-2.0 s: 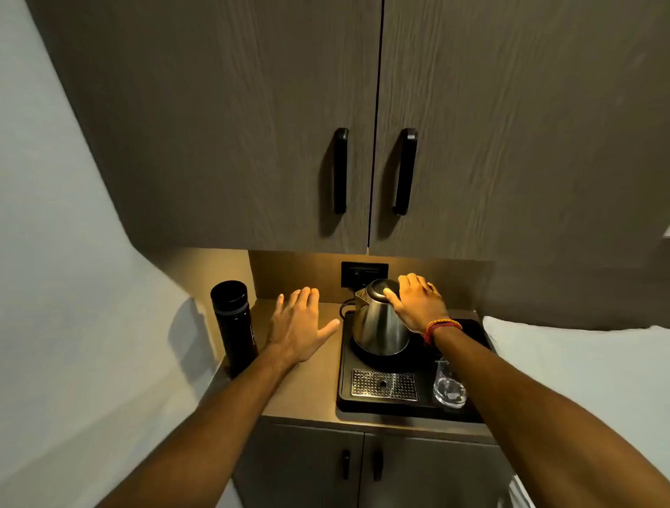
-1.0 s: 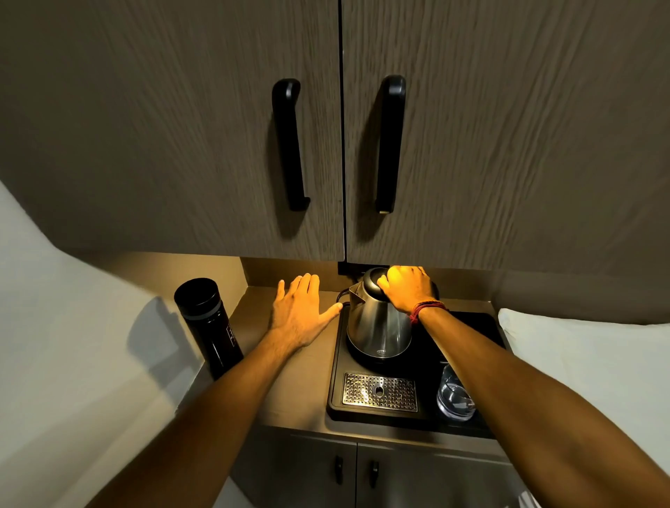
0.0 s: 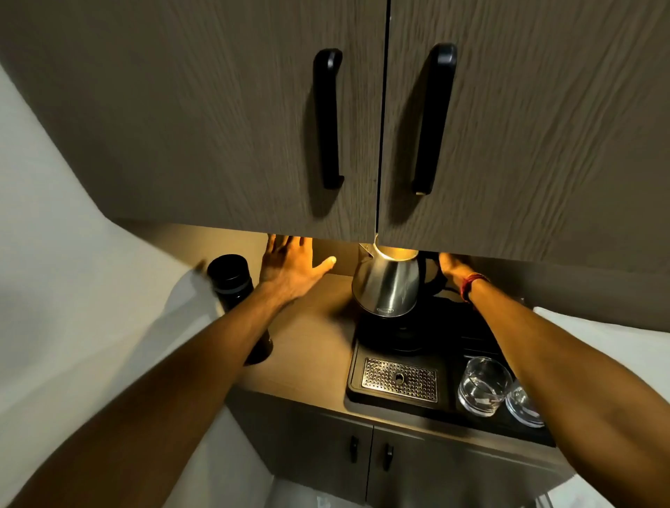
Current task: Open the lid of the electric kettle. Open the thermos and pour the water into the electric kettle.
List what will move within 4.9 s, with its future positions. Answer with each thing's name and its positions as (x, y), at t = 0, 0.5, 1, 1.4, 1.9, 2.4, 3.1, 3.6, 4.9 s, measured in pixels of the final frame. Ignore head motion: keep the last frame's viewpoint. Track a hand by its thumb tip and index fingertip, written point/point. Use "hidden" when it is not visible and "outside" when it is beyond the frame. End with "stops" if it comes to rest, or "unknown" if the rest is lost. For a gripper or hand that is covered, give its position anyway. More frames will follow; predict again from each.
stainless steel electric kettle: (388, 281) (325, 304) (311, 314) stops
round black thermos cap: (228, 270) (231, 269) (234, 268) (225, 254) (288, 355) (293, 363) stops
left hand: (333, 259)/(305, 233) (270, 262)/(241, 231) (255, 290)/(219, 250) (247, 262)/(211, 245) (302, 369)/(281, 339) (273, 357)/(238, 343) (265, 312)/(240, 293) (280, 310)/(257, 292) (270, 310)/(251, 285)
right hand: (438, 249)/(435, 251) (356, 277)/(357, 262) (338, 280)/(335, 265) (335, 286)/(331, 271) unknown

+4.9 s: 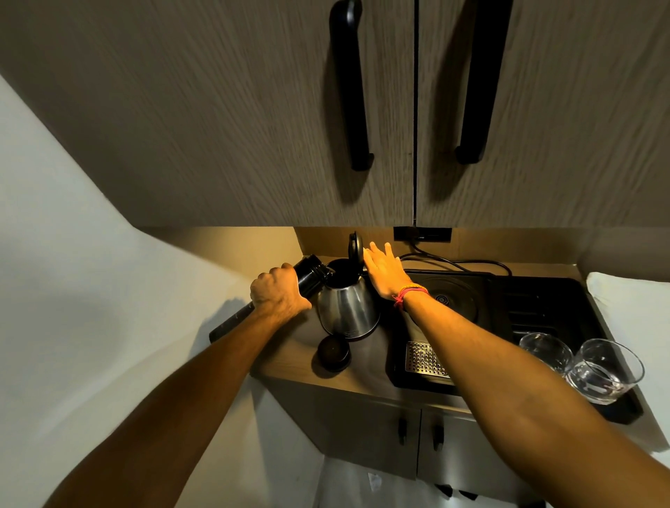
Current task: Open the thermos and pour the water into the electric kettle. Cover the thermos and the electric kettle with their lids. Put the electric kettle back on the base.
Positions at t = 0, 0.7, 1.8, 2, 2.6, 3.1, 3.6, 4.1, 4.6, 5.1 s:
stainless steel electric kettle: (347, 301) (347, 301) (337, 304) (336, 305) (330, 308) (330, 308) (330, 308) (330, 308) (344, 304) (352, 295)
black thermos bottle: (272, 296) (273, 295) (277, 309) (277, 308) (277, 309) (276, 308) (276, 312) (274, 304) stops
round black thermos cap: (333, 352) (333, 352) (333, 352) (333, 352) (324, 352) (298, 284) (255, 266) stops
left hand: (304, 302)/(283, 278) (307, 298)/(286, 276) (294, 301)/(264, 288) (296, 300)/(265, 288) (295, 320)/(269, 307) (289, 320)/(270, 306) (288, 318)/(270, 305) (309, 333)/(276, 337) (358, 300)/(327, 260) (363, 292)/(333, 262)
right hand: (369, 272)/(364, 249) (369, 273)/(365, 250) (323, 274)/(328, 255) (322, 277)/(327, 258) (326, 372)/(318, 341) (287, 303)/(292, 263) (244, 289)/(251, 253) (305, 285)/(319, 244) (371, 282)/(370, 267) (380, 269)/(379, 258)

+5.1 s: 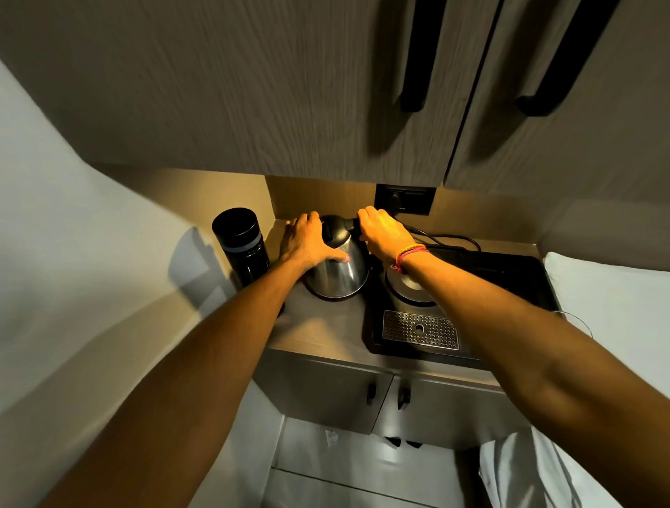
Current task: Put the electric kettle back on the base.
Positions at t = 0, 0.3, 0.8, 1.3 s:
stainless steel electric kettle: (336, 262) (373, 243) (434, 260) (439, 260)
left hand: (349, 259)/(317, 226) (396, 239)/(361, 204) (461, 258)/(429, 221) (443, 261)/(429, 212)
right hand: (367, 236)/(366, 225) (414, 219)/(413, 207) (481, 242)/(479, 233) (477, 255)/(499, 221)

